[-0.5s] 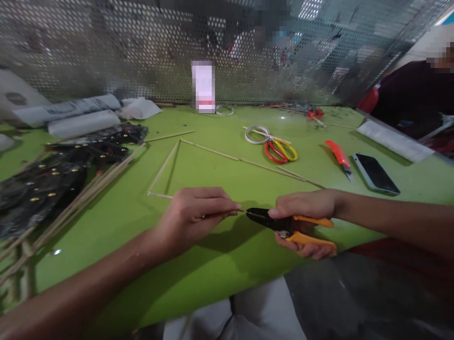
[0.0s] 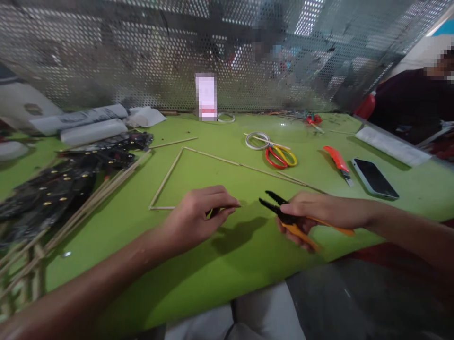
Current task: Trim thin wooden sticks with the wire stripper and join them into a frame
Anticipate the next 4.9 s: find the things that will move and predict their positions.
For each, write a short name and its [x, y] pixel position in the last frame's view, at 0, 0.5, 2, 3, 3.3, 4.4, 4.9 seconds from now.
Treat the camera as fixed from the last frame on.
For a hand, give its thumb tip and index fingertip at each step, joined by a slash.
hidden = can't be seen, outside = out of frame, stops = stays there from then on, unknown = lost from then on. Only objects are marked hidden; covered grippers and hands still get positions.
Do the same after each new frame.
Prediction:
orange-handled wire stripper: [289, 216] [297, 202] [269, 207] [268, 213] [273, 205] [267, 208] [264, 210]
jointed wooden stick frame: [167, 178] [166, 180] [164, 186] [159, 183] [161, 184] [160, 184] [164, 180]
left hand: [231, 206]/[241, 208] [228, 206]/[240, 204] [232, 208]/[234, 212] [230, 206]/[233, 208] [229, 205]/[232, 207] [230, 205]/[232, 212] [227, 202]/[231, 207]
right hand: [280, 213]/[291, 237] [279, 214]/[278, 204] [260, 217]/[271, 199] [252, 215]/[285, 227] [262, 213]/[278, 209] [256, 215]/[273, 212] [253, 219]/[278, 228]

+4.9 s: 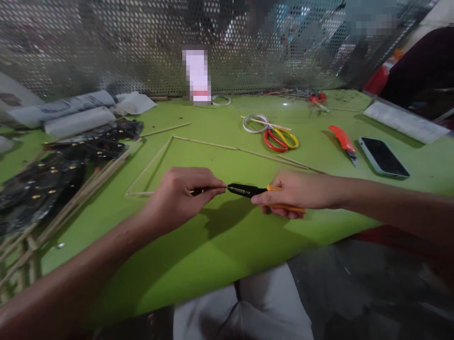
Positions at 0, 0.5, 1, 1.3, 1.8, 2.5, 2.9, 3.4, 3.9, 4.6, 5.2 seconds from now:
orange-handled wire stripper: [262, 195] [262, 183] [262, 186] [262, 185] [264, 190] [270, 192] [263, 184] [260, 187] [260, 188] [263, 178] [262, 182]
jointed wooden stick frame: [150, 165] [146, 172] [146, 174] [143, 173] [146, 171] [144, 170] [147, 176] [142, 176] [140, 173] [144, 176] [145, 177]
right hand: [251, 204]/[278, 213] [271, 180]/[265, 168] [270, 184]/[266, 172] [271, 181]/[268, 172] [254, 202]/[267, 191] [263, 202]/[271, 192] [274, 177]/[265, 171] [257, 192]/[263, 179] [248, 196]/[274, 206] [261, 179]/[268, 167] [262, 180]/[268, 170]

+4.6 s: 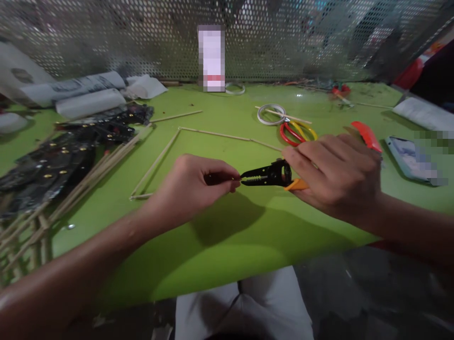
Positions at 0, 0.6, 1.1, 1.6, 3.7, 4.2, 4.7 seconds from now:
orange-handled wire stripper: [281, 174] [280, 178] [281, 177] [280, 176] [281, 180] [283, 185] [291, 184]
left hand: [234, 182]/[240, 183] [234, 188]/[239, 191] [235, 186]/[241, 184] [237, 186]/[240, 188] [235, 187]/[232, 201] [240, 190]/[243, 194] [238, 187]/[243, 191]
right hand: [278, 175]/[286, 162] [280, 176]/[287, 165] [282, 176]/[285, 159] [284, 174]/[283, 158] [293, 172]/[289, 169] [273, 200]/[286, 190] [289, 185]/[284, 171]

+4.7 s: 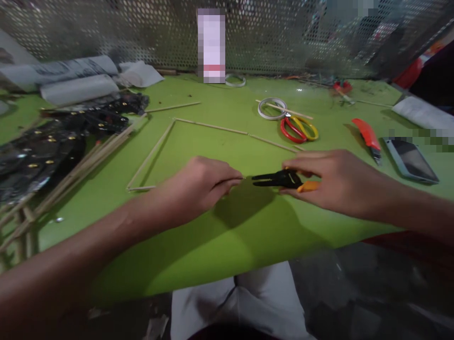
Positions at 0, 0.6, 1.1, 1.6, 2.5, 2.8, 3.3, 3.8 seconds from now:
orange-handled wire stripper: [291, 179] [284, 179] [282, 181] [288, 180] [297, 179] [297, 186] stops
jointed wooden stick frame: [151, 154] [157, 159] [154, 162] [143, 163] [152, 150] [142, 162] [141, 161] [149, 162]
left hand: [238, 181]/[242, 185] [238, 184]/[230, 200] [236, 184]/[229, 200] [223, 180]/[229, 189] [242, 186]/[237, 192] [244, 199]/[234, 208] [238, 227]/[230, 231] [235, 223]/[237, 226]
right hand: [290, 180]/[284, 166] [287, 179]/[284, 159] [272, 191]/[276, 177] unknown

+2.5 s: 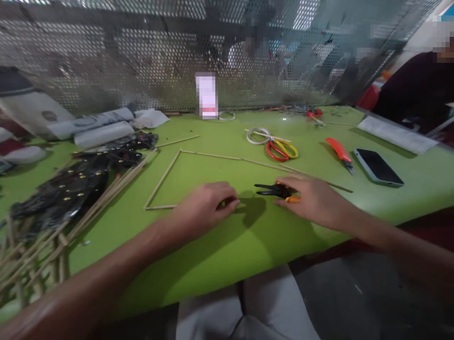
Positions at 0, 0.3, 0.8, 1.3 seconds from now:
jointed wooden stick frame: [163, 178] [156, 188] [155, 188] [160, 188]
left hand: [236, 201]/[233, 207] [239, 212]/[232, 221] [235, 235]/[228, 240] [232, 233]/[235, 236]
right hand: [274, 200]/[274, 185] [274, 208]/[277, 188] [296, 170]/[295, 172] [262, 159]/[263, 156]

